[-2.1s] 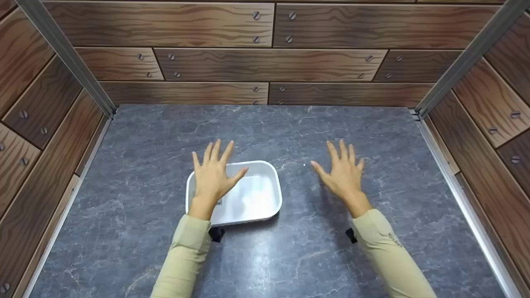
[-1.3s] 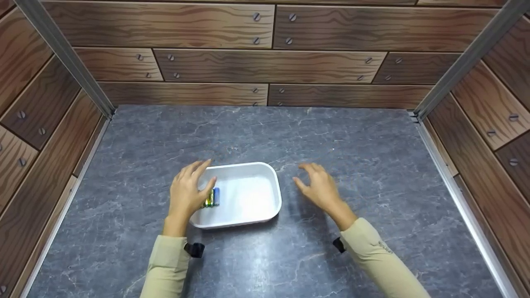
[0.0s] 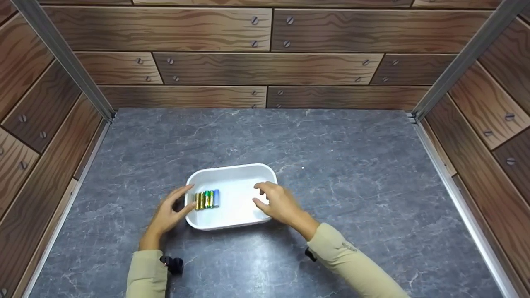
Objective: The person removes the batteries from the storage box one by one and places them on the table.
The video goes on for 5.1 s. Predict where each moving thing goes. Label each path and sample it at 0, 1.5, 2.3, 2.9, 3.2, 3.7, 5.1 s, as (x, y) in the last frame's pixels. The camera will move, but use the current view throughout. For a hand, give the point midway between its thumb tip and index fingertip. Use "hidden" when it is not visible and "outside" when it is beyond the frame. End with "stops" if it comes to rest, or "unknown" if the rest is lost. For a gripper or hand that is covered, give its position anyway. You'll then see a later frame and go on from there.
white plastic storage box: (231, 196) (236, 192) (238, 191) (238, 191) (238, 191) (244, 192) (248, 193)
blue battery: (217, 198) (217, 198) (217, 198) (222, 191) (222, 192) (227, 194) (259, 189)
left hand: (204, 197) (209, 186) (209, 188) (208, 189) (209, 190) (214, 191) (219, 192)
right hand: (262, 196) (240, 197) (233, 194) (231, 195) (232, 196) (235, 200) (266, 194)

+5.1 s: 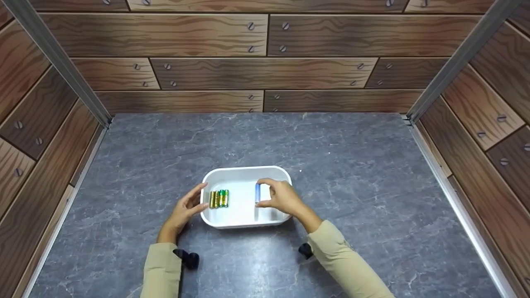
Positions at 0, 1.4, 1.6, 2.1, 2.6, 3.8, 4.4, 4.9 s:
blue battery: (258, 193) (295, 189) (298, 189) stops
right hand: (264, 197) (299, 193) (303, 193) (304, 197) (305, 197) (305, 195) (298, 188) (283, 191)

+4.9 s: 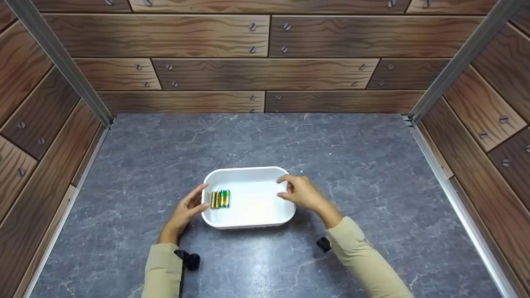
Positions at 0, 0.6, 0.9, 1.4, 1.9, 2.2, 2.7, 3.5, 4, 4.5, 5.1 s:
right hand: (284, 191) (267, 197) (261, 199) (252, 199) (247, 200) (244, 201) (240, 201) (238, 202) (237, 203) (239, 203) (242, 200)

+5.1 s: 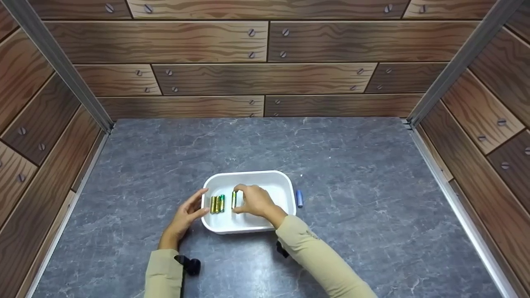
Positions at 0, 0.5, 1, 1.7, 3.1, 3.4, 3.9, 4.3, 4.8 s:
green and gold battery: (234, 199) (242, 198) (254, 197) (275, 194) (301, 198) stops
right hand: (242, 204) (250, 202) (262, 201) (281, 199) (307, 202) (309, 203) stops

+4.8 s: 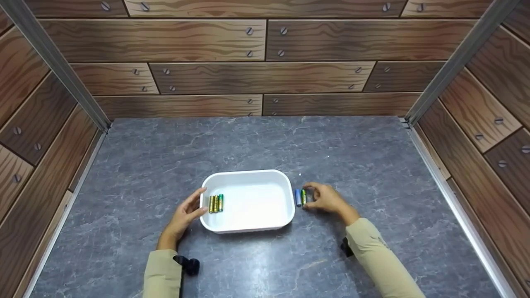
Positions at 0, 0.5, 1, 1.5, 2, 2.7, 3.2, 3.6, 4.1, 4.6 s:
right hand: (310, 199) (305, 193) (295, 193) (282, 200) (270, 206) (253, 207) (247, 206) (240, 207) (234, 206) (231, 207)

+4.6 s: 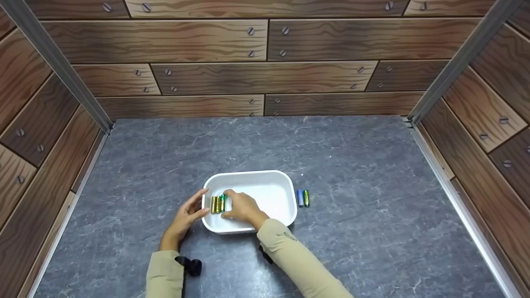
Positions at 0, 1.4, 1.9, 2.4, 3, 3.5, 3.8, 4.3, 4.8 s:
green and gold battery: (223, 204) (226, 200) (229, 198) (233, 200) (243, 201) (249, 201) (256, 199) (267, 197) (282, 195)
right hand: (233, 207) (235, 204) (238, 201) (242, 204) (250, 204) (256, 204) (263, 203) (273, 201) (287, 199)

